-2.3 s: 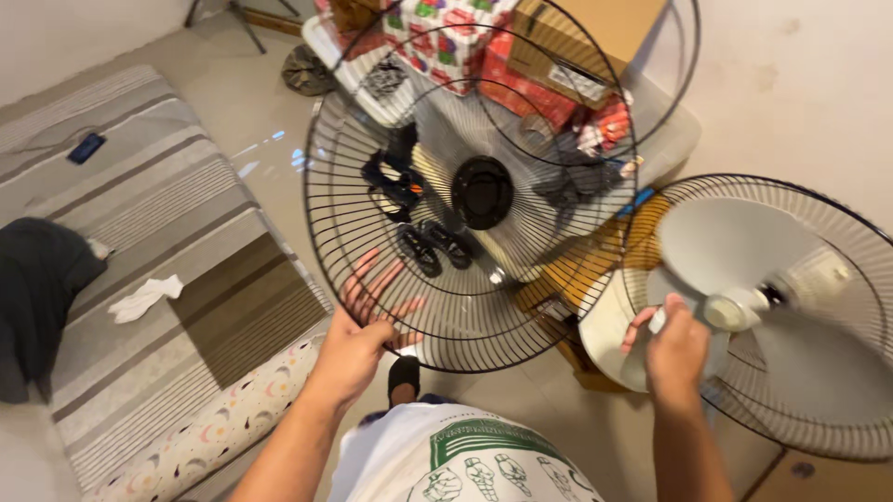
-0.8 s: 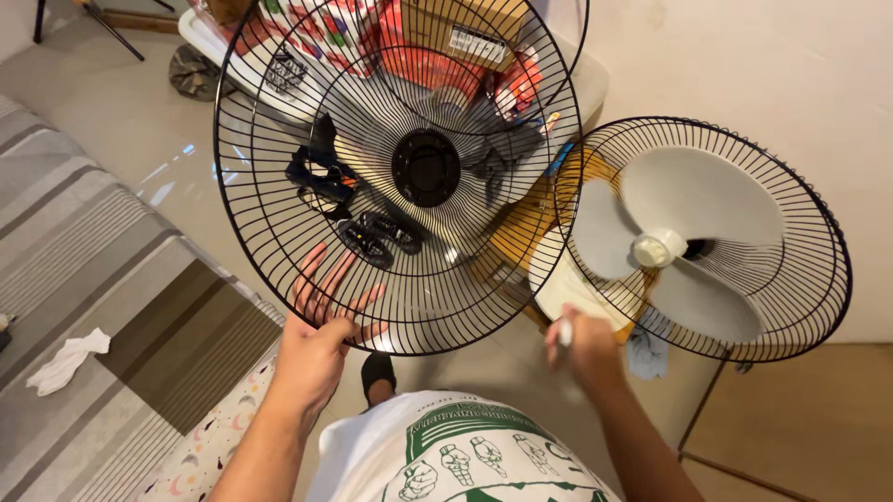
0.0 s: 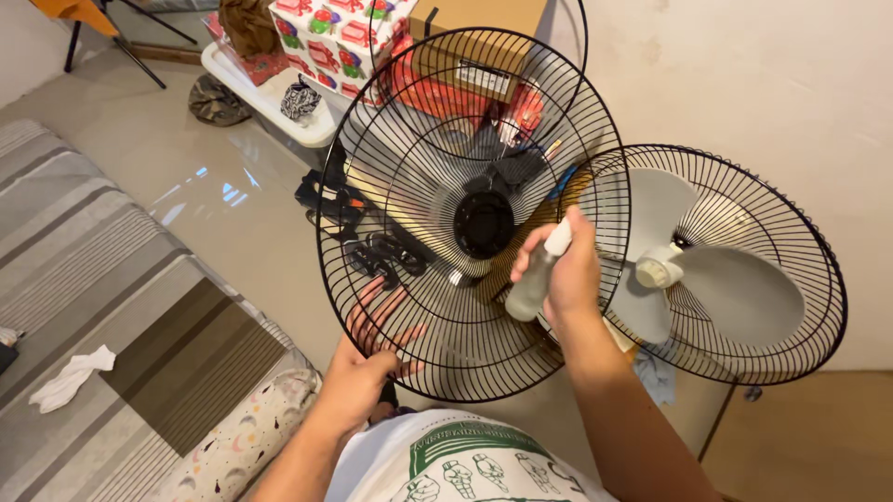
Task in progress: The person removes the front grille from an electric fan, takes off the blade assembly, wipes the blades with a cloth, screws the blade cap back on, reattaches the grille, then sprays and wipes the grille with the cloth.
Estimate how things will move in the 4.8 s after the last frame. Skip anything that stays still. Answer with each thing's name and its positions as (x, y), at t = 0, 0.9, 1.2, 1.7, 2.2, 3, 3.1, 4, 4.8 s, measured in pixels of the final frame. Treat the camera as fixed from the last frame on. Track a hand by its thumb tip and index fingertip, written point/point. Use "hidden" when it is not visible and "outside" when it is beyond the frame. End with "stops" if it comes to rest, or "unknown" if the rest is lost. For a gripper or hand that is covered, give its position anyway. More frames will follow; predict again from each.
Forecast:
black wire front fan grille: (481, 223) (493, 239) (493, 236) (499, 241) (505, 246) (476, 217) (467, 213) (415, 130) (356, 77)
small clear spray bottle: (537, 275) (543, 245) (519, 308) (573, 268) (569, 251) (621, 256) (616, 262) (573, 303) (589, 67)
left hand: (391, 358)/(380, 285) (401, 364)/(394, 289) (400, 364)/(392, 287) (401, 362)/(395, 291) (405, 360)/(408, 311) (373, 339)/(369, 274) (365, 337)/(362, 274) (312, 252)/(310, 182) (305, 215)/(281, 150)
right hand: (576, 213)/(534, 248) (603, 182)/(548, 215) (533, 236)/(506, 280) (626, 220)/(581, 240) (637, 202)/(583, 223) (691, 224)/(642, 232) (676, 220)/(633, 232) (590, 280)/(555, 301) outside/(586, 25)

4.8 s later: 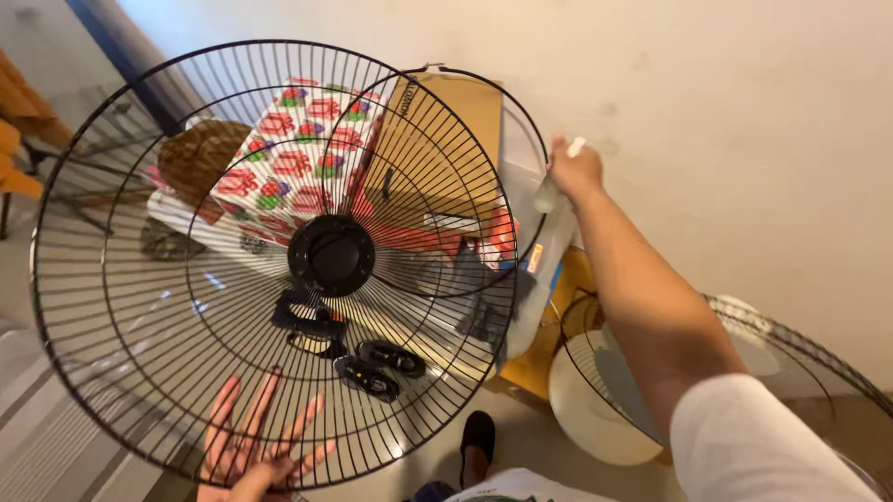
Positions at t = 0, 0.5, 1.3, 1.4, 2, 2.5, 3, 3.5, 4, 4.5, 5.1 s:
black wire front fan grille: (318, 257) (312, 273) (319, 268) (322, 272) (333, 317) (449, 375) (525, 419) (587, 471) (555, 462) (553, 474) (570, 489)
small clear spray bottle: (555, 179) (526, 197) stops
dark gray cloth: (481, 293) (481, 293) (481, 293) (480, 297) (533, 345) (457, 397) (543, 448) (591, 483) (574, 500) outside outside
left hand: (289, 439)/(248, 359) (310, 444)/(269, 370) (290, 449)/(244, 373) (285, 465)/(239, 386) outside/(236, 426) outside/(323, 441) outside/(400, 484) outside outside/(414, 477) outside/(413, 474) outside/(435, 472)
right hand: (547, 115)/(544, 148) (496, 171)/(509, 192) (518, 212)/(522, 211) (490, 270)/(507, 251) (571, 300)/(565, 307) (460, 404)/(469, 366) (535, 476)/(547, 450) (598, 455)/(599, 406) outside outside/(558, 478) outside/(666, 480)

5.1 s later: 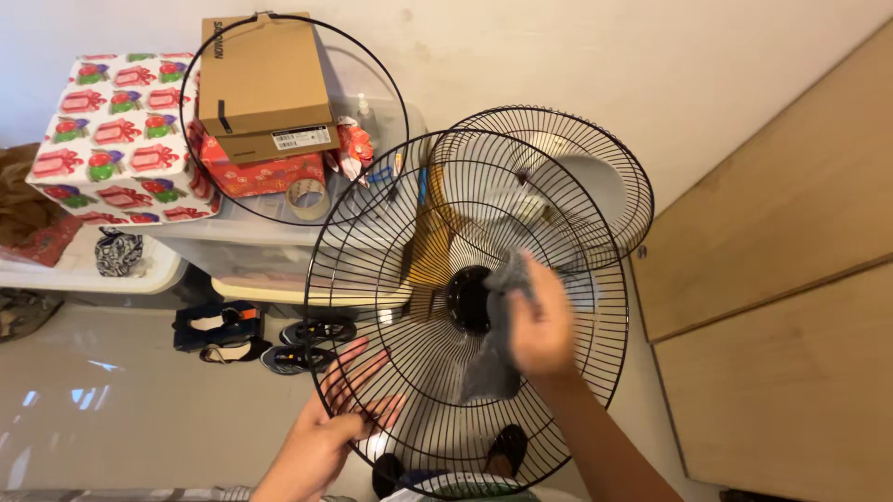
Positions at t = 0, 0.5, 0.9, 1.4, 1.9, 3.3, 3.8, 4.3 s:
black wire front fan grille: (470, 303) (465, 310) (478, 303) (494, 296) (513, 285) (654, 337) (665, 336) (642, 320)
dark gray cloth: (500, 332) (462, 324) (468, 304) (443, 293) (462, 309) (586, 304) (652, 253) (648, 306)
left hand: (363, 432)/(365, 342) (372, 437)/(367, 359) (392, 441)/(388, 366) (405, 428)/(399, 349) (412, 414)/(408, 328) (532, 398)/(553, 341) (549, 402)/(561, 334) (530, 391)/(535, 321)
right hand: (513, 294)/(525, 256) (476, 338)/(473, 293) (469, 354)/(469, 319) (466, 311)/(457, 278) (488, 336)/(496, 321) (565, 349)/(582, 309) (636, 272)/(671, 254) (715, 293)/(689, 299)

